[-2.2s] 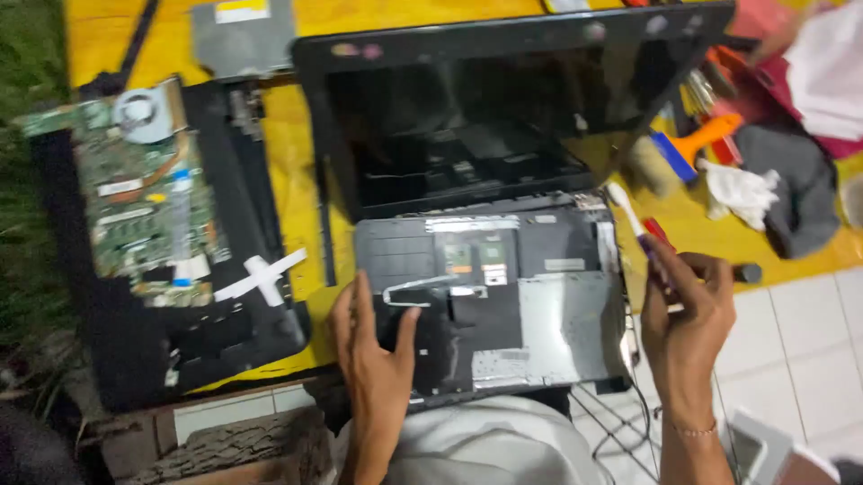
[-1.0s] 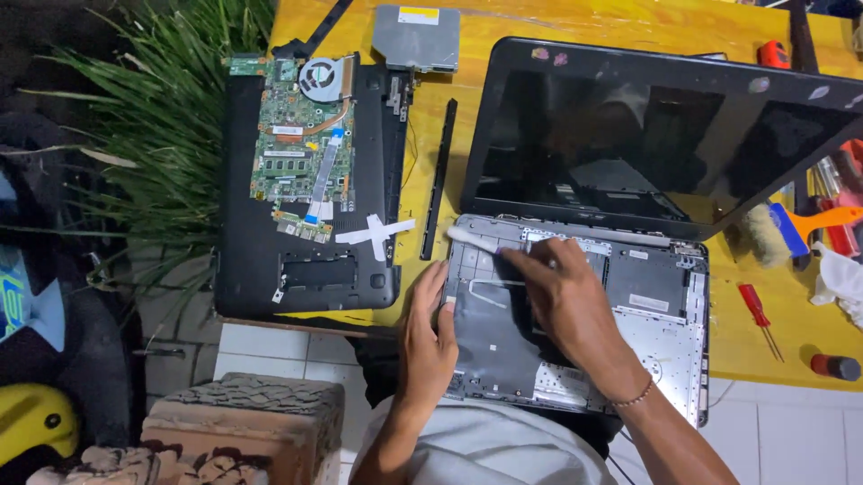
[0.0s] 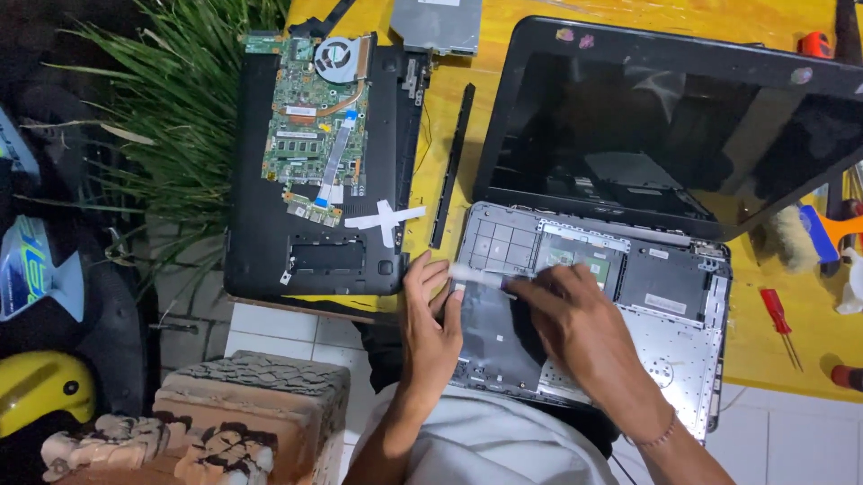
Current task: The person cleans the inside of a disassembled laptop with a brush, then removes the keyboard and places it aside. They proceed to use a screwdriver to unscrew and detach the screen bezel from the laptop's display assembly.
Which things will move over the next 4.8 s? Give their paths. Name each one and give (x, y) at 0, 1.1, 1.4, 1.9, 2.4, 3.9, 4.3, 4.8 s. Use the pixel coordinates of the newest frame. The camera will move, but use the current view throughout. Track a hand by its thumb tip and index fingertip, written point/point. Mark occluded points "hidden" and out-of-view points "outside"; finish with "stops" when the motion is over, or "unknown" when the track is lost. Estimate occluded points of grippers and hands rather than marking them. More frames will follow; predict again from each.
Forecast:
white and purple toothbrush: (504, 283) (503, 302) (502, 305) (487, 343) (485, 364) (535, 396) (545, 397) (576, 408)
left hand: (457, 293)/(430, 255) (438, 353)/(439, 346) (437, 354)/(439, 350) (432, 376)/(435, 361) (432, 377)/(438, 371) (426, 374)/(433, 372) (431, 371)/(434, 373) (460, 354)/(437, 345)
right hand: (541, 312)/(509, 279) (533, 339)/(512, 298) (531, 342)/(512, 301) (512, 382)/(491, 342) (516, 390)/(488, 361) (550, 433)/(538, 392) (556, 442)/(549, 396) (596, 445)/(583, 405)

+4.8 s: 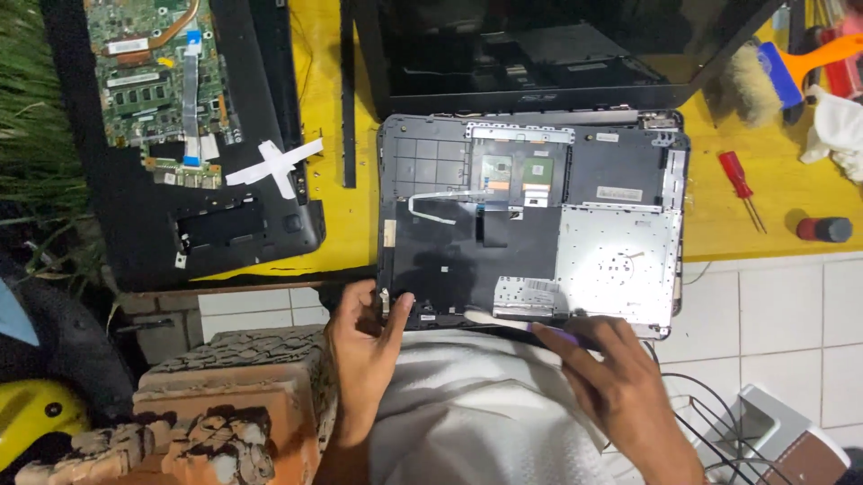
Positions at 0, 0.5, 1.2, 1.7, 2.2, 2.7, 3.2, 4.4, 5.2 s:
white and purple toothbrush: (534, 327) (609, 330) (684, 329) (717, 323) (732, 307) (683, 307) (711, 308) (842, 334) outside
silver laptop keyboard panel with black underside: (529, 226) (524, 229) (511, 230) (504, 231) (504, 228) (511, 224) (519, 237) (576, 277) (635, 206)
left hand: (406, 298)/(382, 294) (406, 296)/(378, 306) (401, 293)/(376, 298) (398, 291)/(372, 289) (399, 289)/(370, 289) (401, 290)/(363, 276) (398, 288)/(364, 278) (384, 344)/(426, 323) (371, 155)/(381, 99)
right hand: (559, 360)/(541, 323) (634, 366)/(620, 328) (709, 362)/(692, 326) (742, 351)/(724, 320) (751, 335)/(736, 305) (657, 298)/(677, 315) (678, 297)/(664, 303) (762, 323)/(778, 282) outside

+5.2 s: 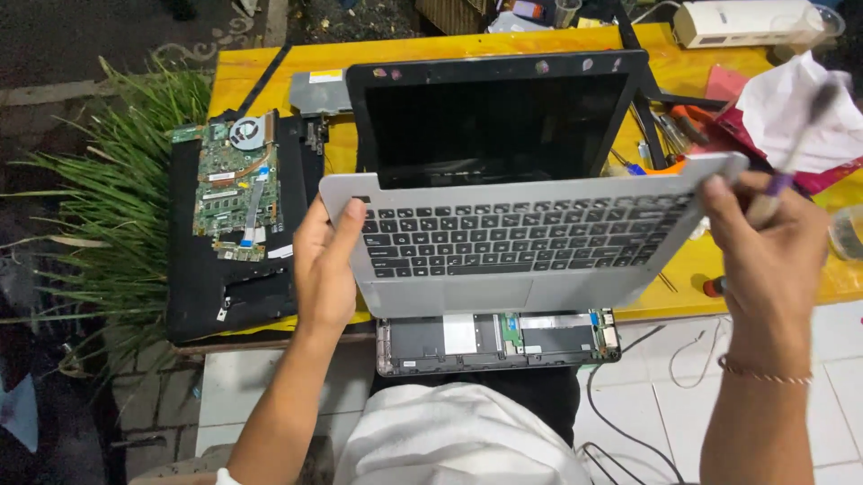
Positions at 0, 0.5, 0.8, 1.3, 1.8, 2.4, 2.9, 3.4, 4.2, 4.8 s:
white and purple toothbrush: (779, 182) (656, 176) (660, 223) (676, 217) (709, 203) (360, 150) (540, 13) (638, 172) (743, 340) (723, 404)
silver laptop keyboard panel with black underside: (519, 242) (498, 269) (500, 268) (578, 254) (433, 192) (157, 172) (194, 79) (313, 73) (330, 103) (333, 112)
left hand: (357, 206)/(366, 186) (379, 200)/(359, 204) (373, 200)/(374, 196) (395, 176)/(404, 180) outside/(171, 169) outside (98, 184)/(119, 176) (251, 93)/(253, 93) (287, 116)/(275, 124) (304, 134)/(265, 127)
right hand: (711, 181)/(713, 187) (629, 177)/(619, 194) (643, 229)/(630, 249) unknown

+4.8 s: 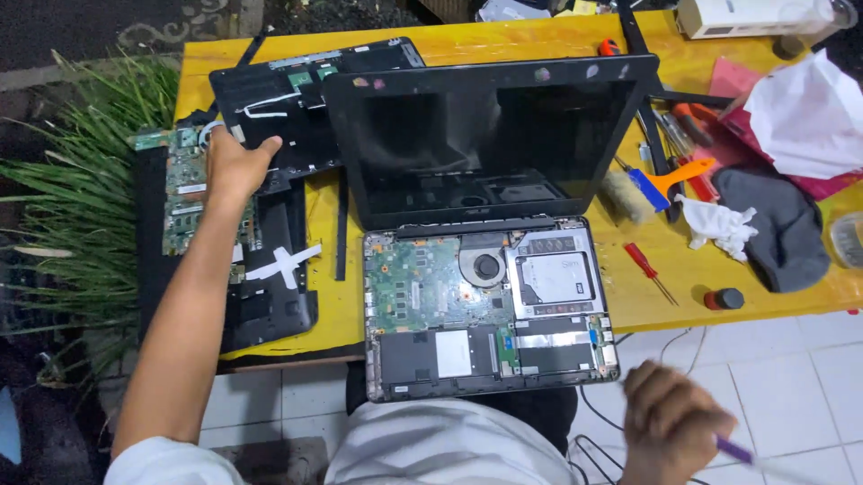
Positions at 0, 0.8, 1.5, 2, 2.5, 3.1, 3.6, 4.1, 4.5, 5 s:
white and purple toothbrush: (728, 447) hidden hidden (472, 262) (403, 253) (401, 252) (398, 259) (400, 292) (405, 317) (433, 243)
left hand: (276, 137)/(232, 129) (270, 145)/(231, 125) (351, 288)/(356, 269) (358, 296)/(365, 278) (353, 299)/(361, 278) (351, 296)/(357, 275) (341, 300)/(345, 280) (349, 344)/(348, 336) (350, 348)/(349, 340) (381, 287)/(385, 264)

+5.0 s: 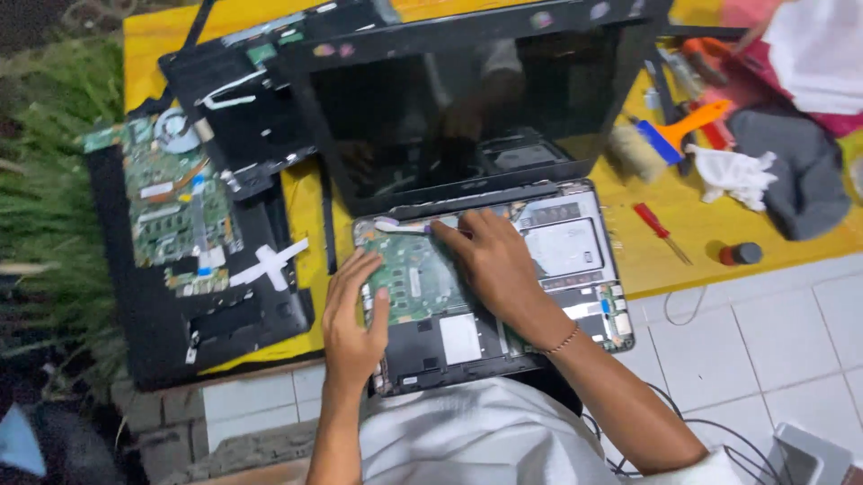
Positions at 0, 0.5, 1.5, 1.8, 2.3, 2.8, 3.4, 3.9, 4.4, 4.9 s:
white and purple toothbrush: (431, 230) (694, 215) (694, 179) stops
small red screwdriver: (661, 232) (661, 232) (661, 232) (661, 232) (661, 232) (661, 232) (657, 214) (653, 197) (577, 181) (539, 190)
left hand: (381, 285)/(382, 259) (387, 287)/(380, 265) (389, 268)/(387, 252) (381, 221)/(380, 219) (394, 218)/(387, 214) (399, 214)/(390, 211) (403, 215)/(389, 216) stops
right hand: (458, 244)/(436, 230) (699, 244)/(702, 221) (544, 197)/(543, 191) (552, 189)/(557, 183) (546, 182)/(556, 179) (551, 183)/(555, 178) (619, 184)/(631, 181) (646, 205)/(654, 196) (582, 185)/(601, 167) (546, 198)/(564, 182)

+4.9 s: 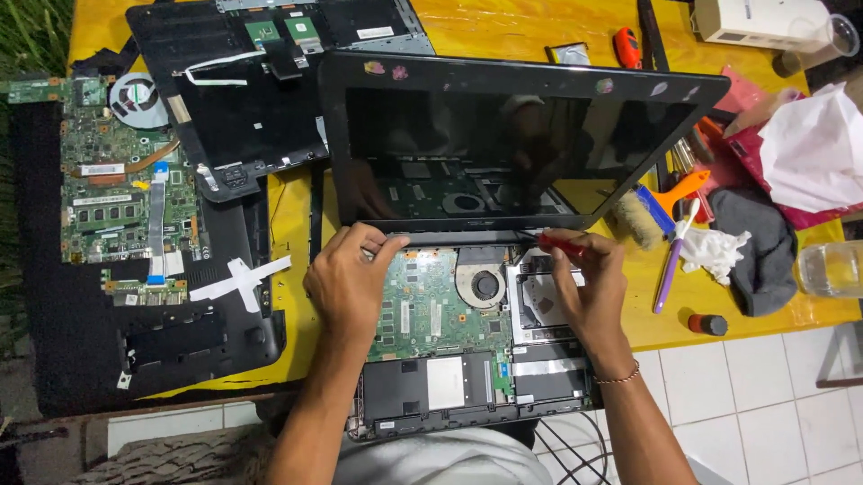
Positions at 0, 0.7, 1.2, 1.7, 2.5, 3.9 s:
small red screwdriver: (546, 241) (551, 240) (605, 239) (562, 254) (560, 265) (611, 255)
left hand: (402, 241)/(382, 246) (401, 240)/(382, 244) (403, 241)/(385, 241) (407, 236)/(388, 236) (403, 237)/(387, 233) (403, 239)/(416, 231)
right hand: (555, 252)/(577, 241) (562, 250)/(583, 240) (600, 245)/(604, 213) (558, 261)/(560, 241) (556, 274)/(565, 233) (599, 260)/(597, 224)

